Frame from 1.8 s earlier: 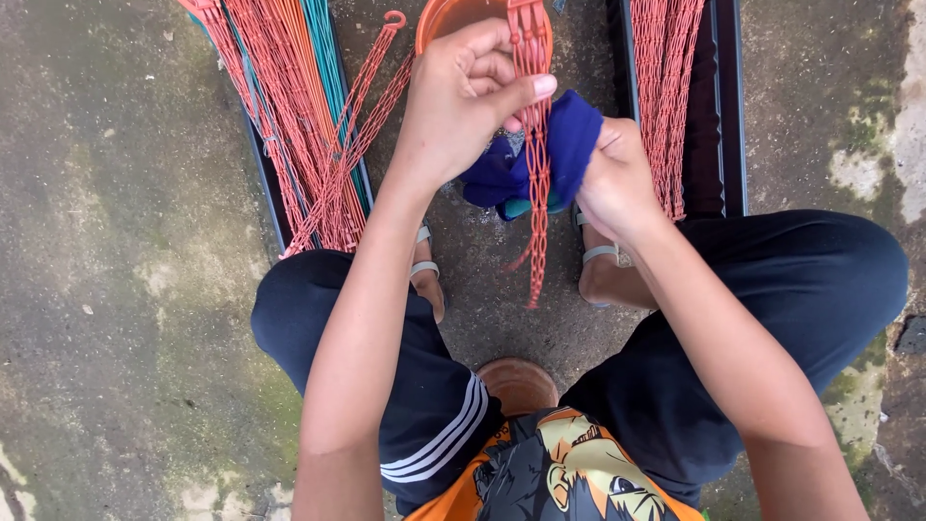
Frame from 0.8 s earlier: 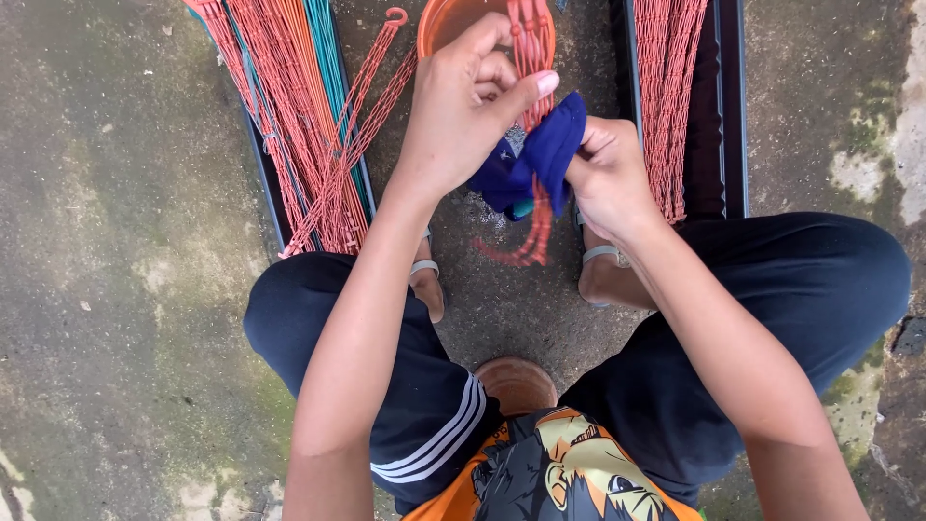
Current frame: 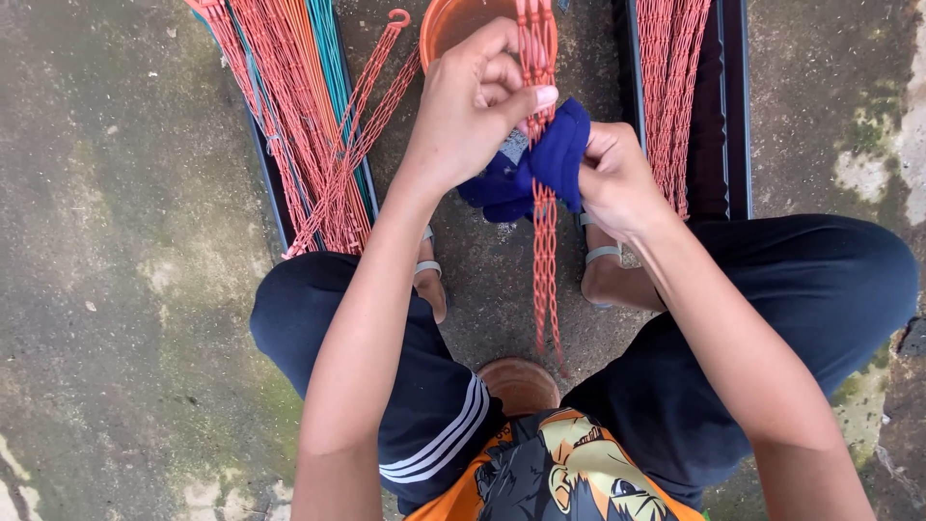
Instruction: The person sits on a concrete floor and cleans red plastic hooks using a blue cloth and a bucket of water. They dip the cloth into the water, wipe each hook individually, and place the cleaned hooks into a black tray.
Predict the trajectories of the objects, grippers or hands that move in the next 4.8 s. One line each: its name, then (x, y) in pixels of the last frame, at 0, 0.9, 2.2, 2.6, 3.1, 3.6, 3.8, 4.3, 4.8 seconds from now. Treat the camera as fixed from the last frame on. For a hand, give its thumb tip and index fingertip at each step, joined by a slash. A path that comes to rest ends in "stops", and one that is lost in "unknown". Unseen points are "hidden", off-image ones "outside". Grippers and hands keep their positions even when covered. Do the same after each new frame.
red plastic hook hanger: (543, 188) (549, 196) (538, 123) (532, 110) (541, 90) (542, 84) (532, 84) (522, 76) (529, 73)
blue and teal cloth: (532, 166) (531, 174) (535, 154) (530, 166) (535, 134) (536, 157) (527, 173) (518, 162) (521, 171)
left hand: (548, 92)/(521, 75) (545, 75)/(528, 65) (556, 71)/(555, 38) (551, 54)/(554, 13) (558, 40)/(548, 14) (572, 48)/(569, 33) (555, 29)/(554, 16) (547, 31)/(543, 16) (547, 70)/(545, 54)
right hand: (533, 156)/(532, 170) (530, 149)/(541, 187) (539, 166)/(542, 164) (548, 177)/(530, 168) (539, 148)/(536, 137) (546, 161)/(543, 158) (540, 147)/(534, 172) (526, 152)/(516, 172) (520, 129)/(520, 156)

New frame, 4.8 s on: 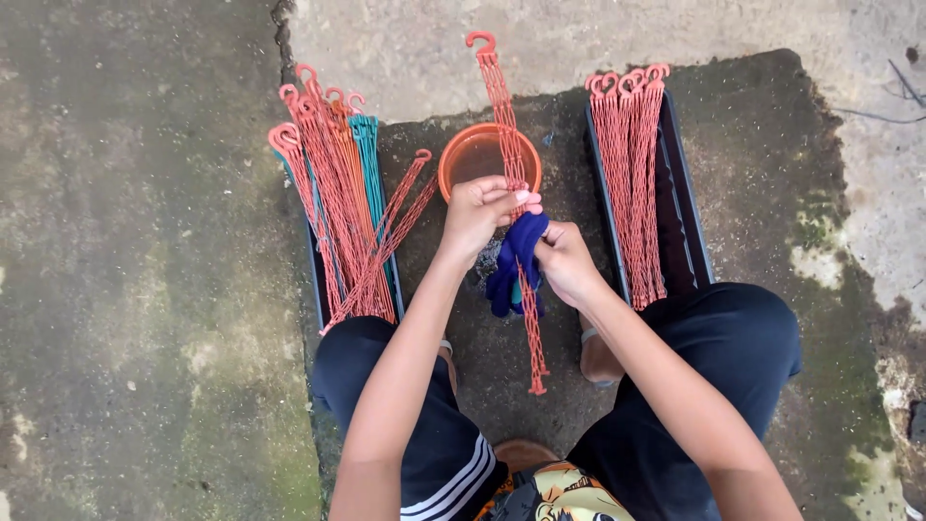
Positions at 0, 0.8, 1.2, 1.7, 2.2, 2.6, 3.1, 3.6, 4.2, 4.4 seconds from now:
red plastic hook hanger: (518, 195) (513, 206) (516, 197) (504, 198) (516, 198) (507, 189) (509, 191) (504, 180) (503, 178) (488, 170)
left hand: (530, 193)/(529, 183) (524, 193)/(518, 189) (531, 194)/(526, 191) (519, 184)/(516, 181) (530, 198)/(525, 187) (519, 190)/(517, 178) (521, 196)/(517, 177) (517, 191)/(513, 171) (510, 185)/(509, 166) (496, 177)/(494, 154)
right hand: (513, 231)/(513, 250) (511, 223)/(504, 223) (508, 231)/(507, 229) (499, 242)/(503, 242) (517, 233)/(515, 240) (510, 235)/(506, 241) (516, 235)/(510, 240) (521, 230)/(512, 235) (515, 228)/(509, 236) (507, 224)/(503, 240)

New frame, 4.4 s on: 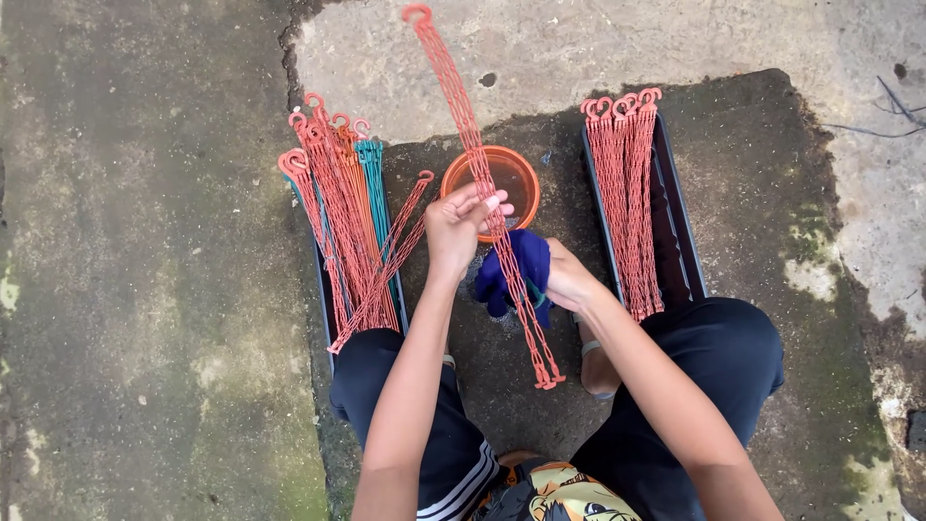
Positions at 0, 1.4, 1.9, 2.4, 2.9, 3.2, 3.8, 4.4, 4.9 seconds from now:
red plastic hook hanger: (488, 195) (489, 181) (494, 170) (500, 168) (498, 169) (497, 163) (488, 157) (480, 157) (470, 159)
blue and teal cloth: (515, 272) (510, 284) (524, 272) (530, 279) (523, 266) (517, 267) (509, 280) (510, 282) (502, 286)
left hand: (495, 202)/(493, 180) (511, 229)/(501, 193) (507, 239)/(502, 188) (488, 217)/(492, 170) (510, 238)/(506, 186) (519, 231)/(511, 185) (505, 212)/(496, 174) (504, 215)/(494, 177) (500, 212)/(484, 169)
right hand: (506, 248)/(502, 263) (513, 272)/(516, 272) (516, 266)/(524, 265) (537, 263)/(531, 255) (514, 261)/(518, 258) (512, 267)/(515, 260) (501, 270)/(507, 269) (515, 258)/(511, 267) (505, 269)/(506, 274)

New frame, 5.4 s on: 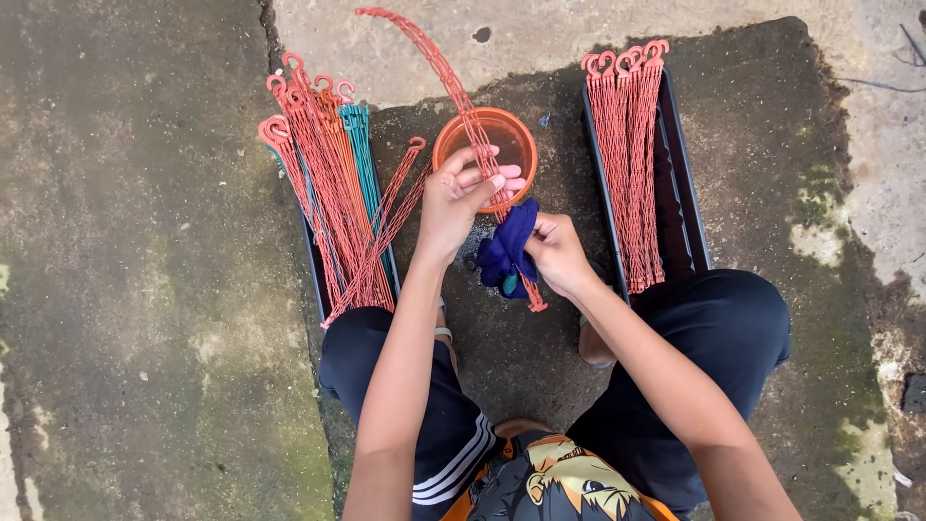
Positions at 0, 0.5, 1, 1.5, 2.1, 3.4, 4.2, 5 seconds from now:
red plastic hook hanger: (469, 119) (460, 112) (459, 105) (463, 104) (471, 99) (468, 85) (471, 76) (475, 74)
left hand: (503, 181)/(496, 145) (490, 183)/(480, 135) (490, 180)/(471, 125) (499, 183)/(487, 138) (502, 183)/(494, 142) (502, 165)/(502, 135) (521, 197)/(520, 160) (512, 186)/(510, 156)

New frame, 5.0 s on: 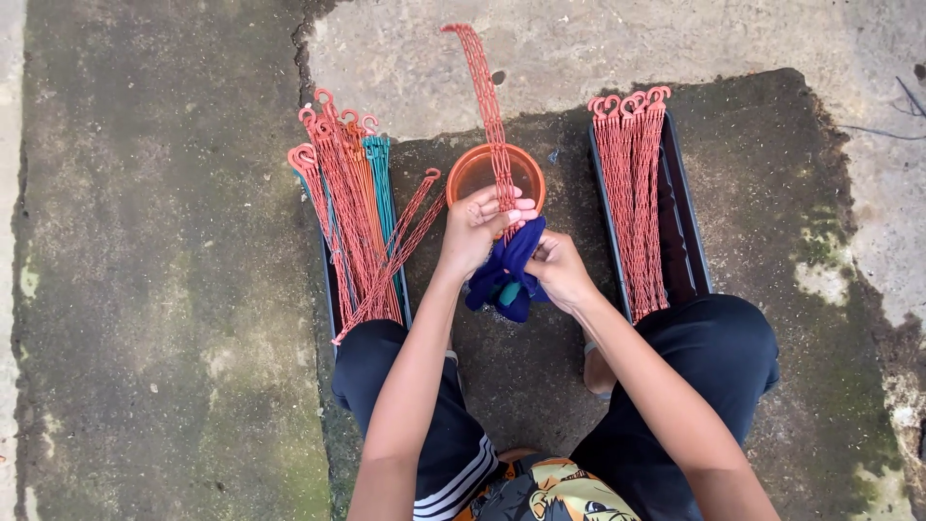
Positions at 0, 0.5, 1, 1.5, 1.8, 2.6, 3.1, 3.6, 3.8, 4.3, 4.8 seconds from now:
red plastic hook hanger: (491, 113) (466, 94) (474, 98) (477, 110) (456, 127) (470, 112) (460, 104) (498, 101) (582, 54) (886, 117) (689, 191)
blue and teal cloth: (508, 269) (518, 265) (516, 271) (517, 270) (533, 259) (515, 275) (510, 277) (540, 269) (604, 233) (805, 334) (694, 420)
left hand: (521, 214)/(520, 187) (508, 208)/(506, 179) (507, 213)/(509, 182) (508, 214)/(509, 185) (495, 204)/(492, 175) (512, 209)/(511, 185) (509, 206)/(507, 180) (537, 179)/(534, 146) (616, 119)/(612, 87) (885, 88)/(911, 65) (714, 185)/(715, 167)
right hand: (500, 254)/(507, 250) (504, 252)/(507, 252) (520, 254)/(512, 258) (519, 253)/(511, 257) (529, 238)/(539, 272) (515, 259)/(510, 265) (516, 253)/(516, 268) (544, 232)/(543, 247) (612, 196)/(609, 192) (913, 335)/(891, 338) (694, 381)/(687, 363)

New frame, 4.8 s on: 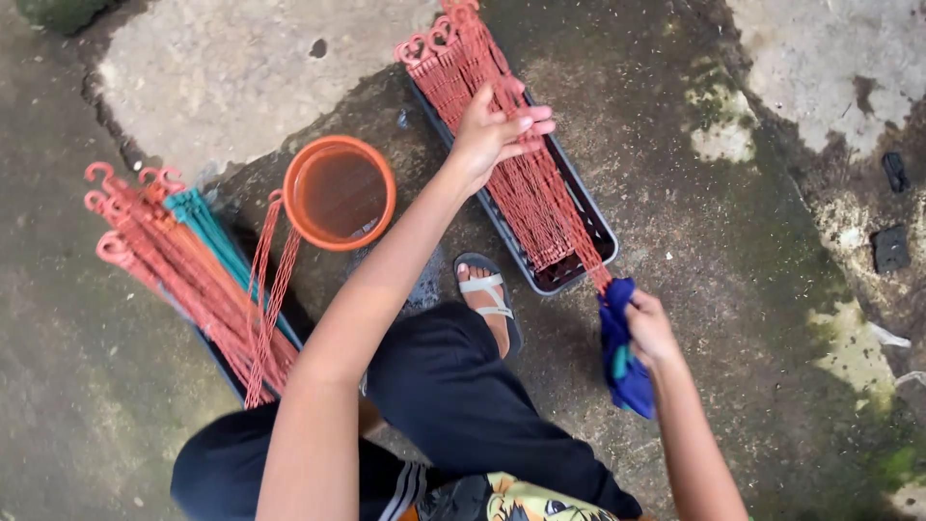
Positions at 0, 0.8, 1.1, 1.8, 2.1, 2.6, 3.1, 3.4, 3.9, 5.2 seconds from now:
red plastic hook hanger: (521, 123) (510, 137) (520, 132) (540, 138) stops
blue and teal cloth: (625, 347) (593, 320) (611, 333) (639, 378) (643, 372) (378, 264) (347, 286) (377, 248) (395, 240) (325, 289)
red plastic hook hanger: (268, 297) (268, 297) (268, 297) (268, 297) (268, 297) (268, 297) (268, 297) (290, 287) (297, 287) (279, 322)
left hand: (528, 115)/(523, 93) (520, 144)/(512, 139) (523, 141)/(524, 147) (496, 201)/(512, 191) (453, 254)/(455, 233) (250, 288)/(249, 265) (228, 272)/(231, 264) (311, 281)/(298, 274) (306, 287)/(310, 290) (244, 338)/(254, 322)
right hand: (615, 307)/(603, 292) (616, 337)/(614, 334) (634, 349)/(630, 347) (685, 402)/(687, 379) (685, 387)/(683, 343) (404, 236)/(394, 215) (361, 221)/(337, 222) (385, 187)/(377, 179) (393, 210)/(388, 199) (308, 393)/(312, 390)

